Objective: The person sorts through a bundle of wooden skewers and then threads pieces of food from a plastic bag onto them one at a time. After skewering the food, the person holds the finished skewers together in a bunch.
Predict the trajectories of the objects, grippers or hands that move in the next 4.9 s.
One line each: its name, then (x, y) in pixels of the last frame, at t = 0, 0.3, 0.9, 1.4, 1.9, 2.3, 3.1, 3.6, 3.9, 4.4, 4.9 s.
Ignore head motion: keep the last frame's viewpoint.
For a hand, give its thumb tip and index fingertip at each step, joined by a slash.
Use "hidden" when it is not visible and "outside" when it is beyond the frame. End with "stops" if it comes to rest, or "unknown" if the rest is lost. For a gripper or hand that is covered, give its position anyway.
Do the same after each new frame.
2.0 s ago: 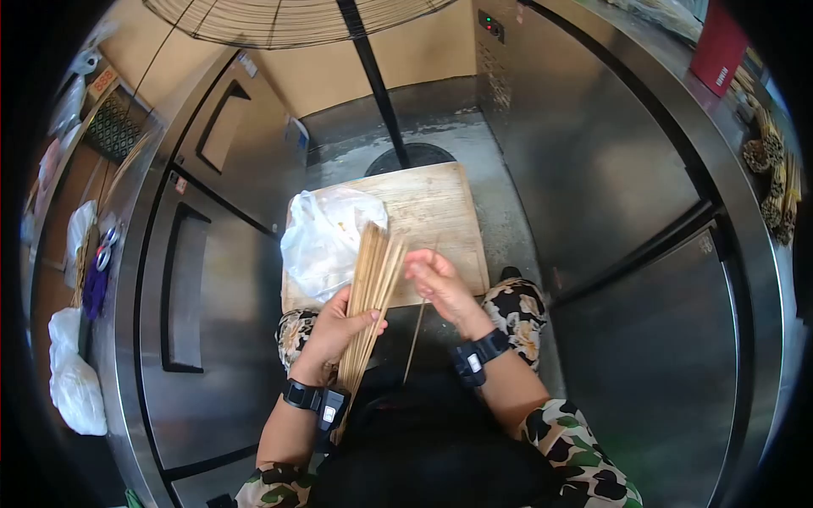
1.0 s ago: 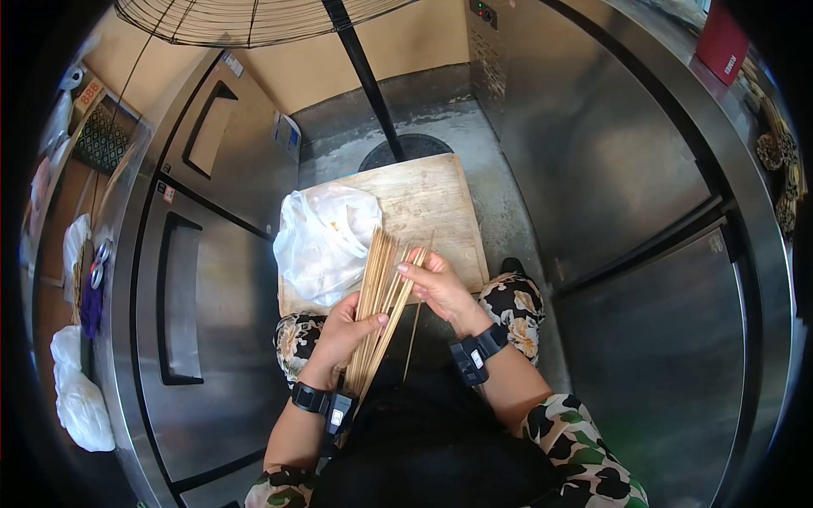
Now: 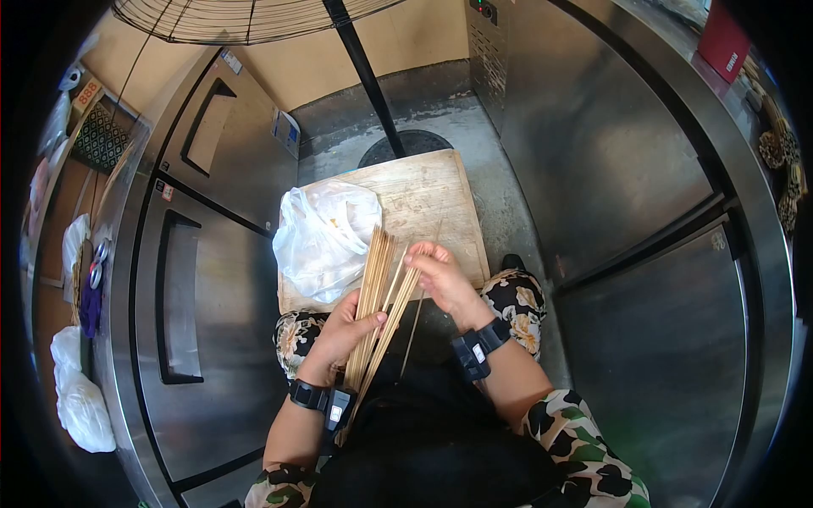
large bundle of wooden skewers: (368, 323) (356, 332) (344, 326) (366, 319) stops
small bunch of darker wooden skewers: (420, 300) (466, 251) (417, 300) stops
left hand: (386, 313)/(383, 296) (371, 324)/(369, 301) (358, 317)/(356, 301) (384, 310)/(381, 288) stops
right hand: (408, 256)/(410, 254) (501, 206)/(499, 205) (437, 234)/(426, 239) (414, 249)/(417, 245) (414, 250)/(415, 248) (418, 248)/(419, 249) (397, 261)/(399, 259) (396, 260)/(401, 259) (397, 260)/(404, 258) (397, 261)/(398, 255) (397, 261)/(405, 262)

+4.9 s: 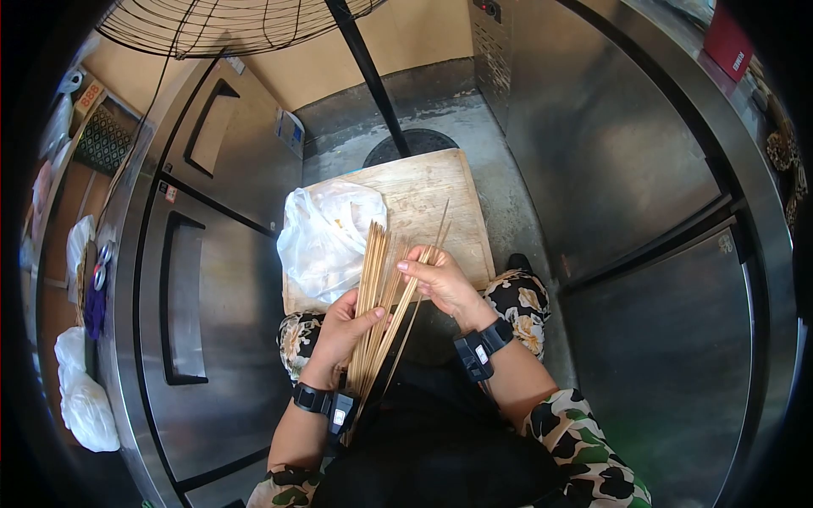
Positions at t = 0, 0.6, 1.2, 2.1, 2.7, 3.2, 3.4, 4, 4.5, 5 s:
large bundle of wooden skewers: (371, 321) (370, 322) (373, 324) (380, 326) (372, 344) (370, 344) (376, 344) (350, 364) (332, 363) (292, 364)
small bunch of darker wooden skewers: (419, 298) (419, 298) (421, 299) (428, 296) (421, 279) (416, 280) (425, 277) (415, 265) (356, 302) (460, 120)
left hand: (383, 309)/(383, 294) (383, 309)/(381, 295) (388, 311)/(385, 296) (396, 314)/(398, 297) (389, 349)/(392, 330) (384, 347)/(385, 333) (390, 351)/(391, 334) (365, 372)/(371, 348) (345, 374)/(347, 350) (301, 368)/(304, 348)
right hand: (401, 263)/(409, 264) (402, 263)/(411, 261) (404, 265)/(403, 266) (405, 262)/(410, 264) (438, 230)/(444, 236) (423, 243)/(419, 245) (427, 243)/(422, 248) (441, 190)/(438, 205) (356, 266)/(352, 279) outside

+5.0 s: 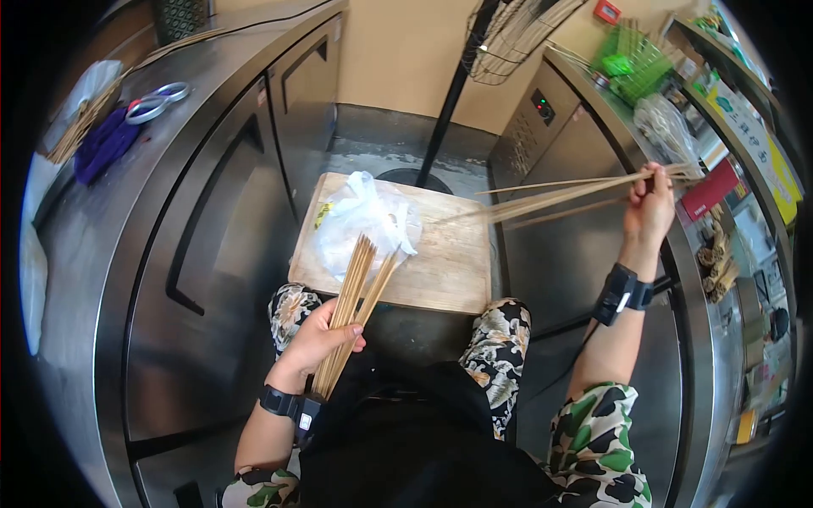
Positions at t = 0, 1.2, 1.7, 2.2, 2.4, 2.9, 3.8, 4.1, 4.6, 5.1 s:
large bundle of wooden skewers: (344, 323) (372, 299) (377, 305) (376, 306) (380, 305) (382, 310) (380, 310) (380, 313) (361, 311) (370, 308)
small bunch of darker wooden skewers: (572, 194) (479, 218) (485, 228) (500, 232) (492, 233) (470, 238) (469, 252) (465, 252) (565, 241) (448, 281)
left hand: (360, 328)/(360, 310) (388, 310)/(384, 287) (393, 312)/(388, 294) (393, 311)/(389, 293) (396, 309)/(392, 294) (398, 309)/(394, 301) (391, 301)/(391, 296) (394, 304)/(392, 297) (376, 299)/(371, 289) (388, 298)/(384, 287)
right hand: (662, 166)/(648, 163) (433, 225)/(430, 226) (443, 237)/(438, 228) (457, 237)/(455, 238) (444, 253)/(442, 247) (429, 259)/(429, 254) (431, 259)/(430, 261) (427, 258)/(429, 261) (575, 217)/(560, 223) (426, 268)/(422, 274)

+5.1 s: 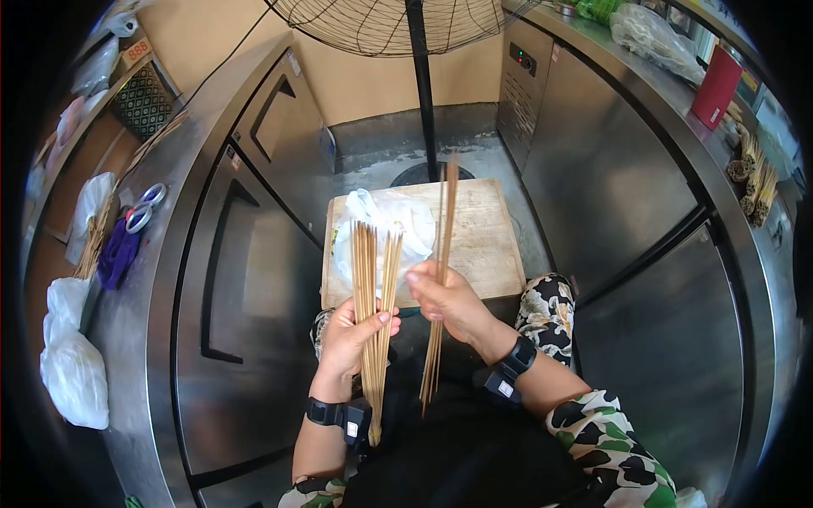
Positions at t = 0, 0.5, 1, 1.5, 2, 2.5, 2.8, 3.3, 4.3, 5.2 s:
large bundle of wooden skewers: (373, 325) (377, 329) (384, 330) (389, 330) (388, 330) (394, 331) (391, 331) (381, 328) (384, 333) (359, 330)
small bunch of darker wooden skewers: (441, 282) (428, 270) (426, 273) (436, 279) (439, 280) (445, 266) (482, 204) (466, 257) (440, 252) (481, 251)
left hand: (387, 312)/(384, 301) (388, 318)/(388, 309) (392, 321)/(395, 309) (395, 320)/(394, 303) (398, 319)/(395, 312) (402, 321)/(400, 310) (402, 322)/(403, 315) (392, 315)/(385, 307) (396, 326)/(391, 315) (369, 315)/(364, 305)
right hand: (413, 275)/(414, 281) (390, 287)/(397, 289) (389, 286)/(394, 284) (404, 286)/(403, 283) (406, 286)/(407, 285) (412, 274)/(414, 273) (451, 200)/(450, 205) (444, 252)/(436, 264) (407, 254)/(409, 251) (465, 239)/(461, 255)

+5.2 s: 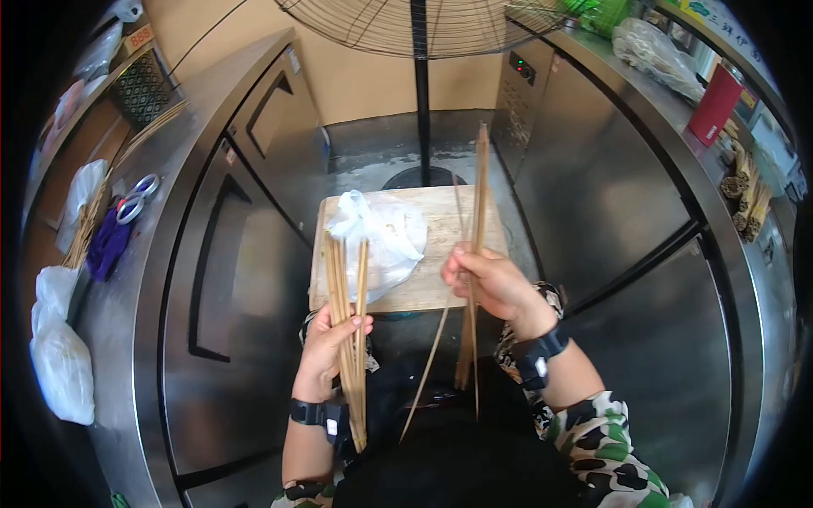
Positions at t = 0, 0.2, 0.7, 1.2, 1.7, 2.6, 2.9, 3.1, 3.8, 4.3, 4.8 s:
large bundle of wooden skewers: (349, 333) (337, 336) (336, 324) (391, 311) (422, 309) (419, 313) (386, 313) (386, 312) (394, 308) (417, 306) (420, 308)
small bunch of darker wooden skewers: (475, 258) (529, 202) (469, 201) (439, 232) (468, 245) (541, 226) (484, 242) (435, 279) (441, 246) (465, 232) (465, 232)
left hand: (360, 318)/(354, 308) (346, 317)/(340, 310) (345, 303)/(340, 292) (400, 295)/(401, 286) (428, 292)/(426, 284) (426, 296)/(426, 288) (391, 290)/(392, 284) (390, 289)/(390, 281) (401, 290)/(399, 285) (425, 289)/(427, 283) (422, 284)/(423, 281)
right hand: (460, 245)/(455, 261) (526, 172)/(513, 183) (442, 220)/(436, 226) (409, 258)/(408, 259) (441, 262)/(440, 265) (541, 210)/(541, 210) (475, 236)/(468, 239) (423, 298)/(419, 309) (442, 249)/(444, 230) (443, 263)/(427, 256) (436, 260)/(428, 254)

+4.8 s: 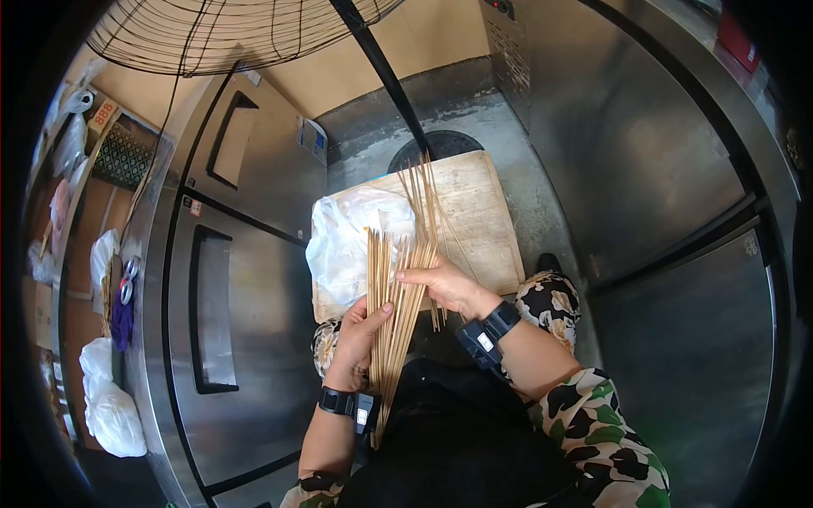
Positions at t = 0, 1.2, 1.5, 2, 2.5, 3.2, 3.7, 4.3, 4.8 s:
large bundle of wooden skewers: (389, 329) (392, 332) (390, 332) (393, 333) (372, 336) (365, 331) (391, 327) stops
single wooden skewer: hidden (395, 301) (393, 302) (396, 303) (496, 308) (440, 272) hidden hidden hidden
left hand: (388, 303)/(393, 296) (391, 309)/(392, 300) (390, 308)/(390, 301) (395, 310)/(394, 309) (361, 309)/(362, 308) (360, 306)/(361, 307) (392, 306)/(393, 297) stops
right hand: (399, 273)/(394, 265) (405, 271)/(403, 264) (404, 270)/(404, 265) (412, 256)/(413, 254) (505, 184)/(502, 186) (417, 254)/(414, 230) (390, 274)/(386, 268) (392, 274)/(388, 266) (395, 271)/(389, 261)

